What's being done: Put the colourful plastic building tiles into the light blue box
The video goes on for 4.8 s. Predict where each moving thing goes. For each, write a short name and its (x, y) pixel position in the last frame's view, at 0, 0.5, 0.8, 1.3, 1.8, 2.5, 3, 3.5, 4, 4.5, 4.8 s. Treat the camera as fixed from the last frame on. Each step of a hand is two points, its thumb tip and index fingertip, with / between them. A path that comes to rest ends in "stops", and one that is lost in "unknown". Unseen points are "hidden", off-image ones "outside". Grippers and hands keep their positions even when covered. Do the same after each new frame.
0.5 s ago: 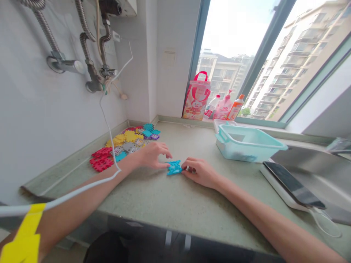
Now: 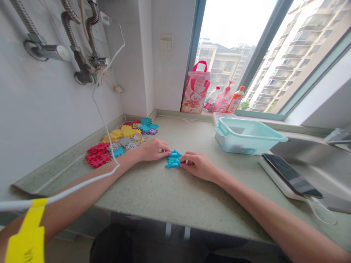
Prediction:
teal square tile: hidden hidden hidden hidden (143, 131) (161, 144) (162, 151) stops
left hand: (170, 154)/(171, 157) (171, 155)/(174, 155) (171, 155)/(173, 157) (154, 133)/(153, 130) (146, 133)/(144, 130) (162, 149)/(166, 141) (155, 135)/(154, 132) (152, 134)/(148, 133) stops
right hand: (182, 165)/(180, 166) (178, 164)/(179, 165) (179, 164)/(179, 165) (182, 159)/(181, 158) (185, 160)/(184, 158) (187, 158)/(185, 156) (192, 148)/(189, 148) (166, 130)/(164, 126) (147, 125)/(146, 118) (148, 123)/(146, 121) (150, 120)/(149, 118)

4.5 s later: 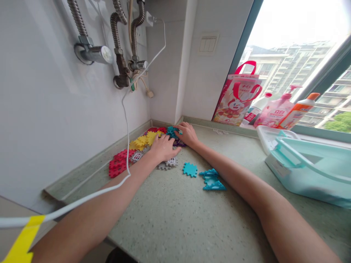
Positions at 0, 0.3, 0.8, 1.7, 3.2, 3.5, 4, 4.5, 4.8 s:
teal square tile: (172, 131) (175, 128) (196, 132) (214, 177) (215, 176) (215, 175) (216, 177) stops
left hand: (181, 147)/(174, 143) (181, 148)/(175, 143) (181, 147)/(174, 142) (211, 192)/(218, 164) (209, 182)/(203, 181) (209, 182)/(205, 182) (207, 173)/(210, 171) (203, 178)/(211, 171) (207, 183)/(211, 173)
right hand: (175, 131)/(173, 128) (178, 128)/(177, 125) (200, 132)/(200, 130) (224, 178)/(217, 171) (225, 176)/(223, 176) (225, 176)/(222, 177) (228, 180)/(218, 169) (228, 179)/(219, 169) (227, 182)/(218, 172)

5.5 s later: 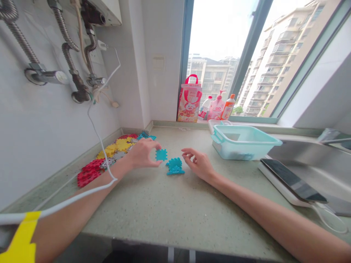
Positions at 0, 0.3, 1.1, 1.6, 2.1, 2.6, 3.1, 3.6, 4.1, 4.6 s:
teal square tile: (161, 155) (175, 159) (176, 163) (175, 162) (175, 162) (175, 162) (175, 162) hidden hidden hidden
teal square tile: (152, 137) (152, 137) (152, 137) (152, 137) (152, 137) (167, 141) (171, 146) (181, 156) (175, 162) (175, 161)
left hand: (161, 161)/(161, 151) (174, 164)/(174, 153) (167, 169)/(167, 170) (152, 148)/(154, 146) (142, 135)/(145, 135) (168, 145)/(165, 143) (169, 151)/(174, 142) (179, 161)/(183, 152) (170, 163)/(168, 158) (167, 170)/(170, 159)
right hand: (185, 157)/(181, 152) (182, 158)/(180, 151) (185, 163)/(184, 166) (185, 162)/(184, 165) (186, 159)/(184, 162) (186, 157)/(184, 160) (188, 151)/(183, 149) (185, 153)/(183, 154) (180, 159)/(178, 158) (181, 161)/(181, 157)

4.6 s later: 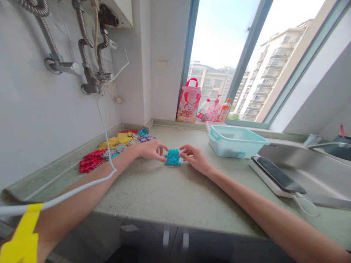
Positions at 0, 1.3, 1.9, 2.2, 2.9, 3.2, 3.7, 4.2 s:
teal square tile: hidden (113, 159) (152, 184) (155, 178) (179, 149) (171, 154) stops
left hand: (165, 162)/(169, 153) (125, 156)/(122, 151) (151, 184)/(157, 182) (154, 178)/(160, 163) (167, 159)/(174, 137) (166, 166)/(170, 153) (166, 161)/(169, 154) (169, 162)/(171, 156)
right hand: (179, 154)/(179, 152) (185, 155)/(181, 150) (185, 155)/(180, 150) (184, 155)/(180, 149) (182, 146)/(179, 148) (177, 154)/(175, 151) (179, 153)/(177, 149) (180, 154)/(176, 153)

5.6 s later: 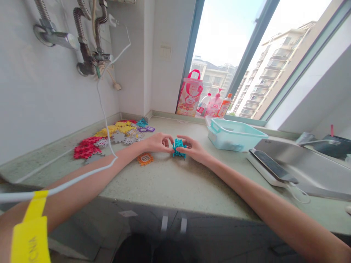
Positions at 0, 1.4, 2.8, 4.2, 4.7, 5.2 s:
stack of teal tiles: (179, 148) (179, 150) (182, 146) (186, 148) stops
small bunch of teal tiles: (142, 123) (142, 123) (143, 122) (177, 144) (172, 142) (176, 145)
left hand: (173, 152)/(173, 146) (177, 153)/(176, 146) (148, 120)/(144, 119) (182, 148)/(180, 147) (168, 149)/(169, 138) (172, 148)/(172, 143)
right hand: (177, 149)/(176, 137) (180, 151)/(178, 143) (182, 152)/(180, 141) (189, 148)/(191, 147) (181, 154)/(182, 134) (183, 153)/(182, 140)

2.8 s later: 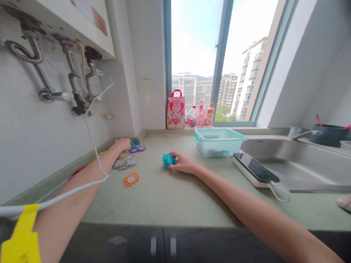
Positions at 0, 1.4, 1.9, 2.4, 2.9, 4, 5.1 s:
stack of teal tiles: (169, 161) (171, 163) (171, 160) (173, 160) (178, 153) hidden hidden
small bunch of teal tiles: (134, 144) (160, 161) (159, 160) (162, 162) (162, 162) (161, 164) (215, 127)
left hand: (138, 141)/(135, 141) (168, 164)/(167, 163) (157, 166)/(158, 155) (160, 165)/(161, 160) (160, 166)/(161, 160) (161, 167)/(161, 161) (159, 160)/(159, 148)
right hand: (169, 168)/(167, 157) (173, 163)/(177, 161) (169, 170)/(169, 150) (170, 168)/(169, 155) (174, 161)/(173, 147) (184, 144)/(181, 133) (214, 128)/(222, 127)

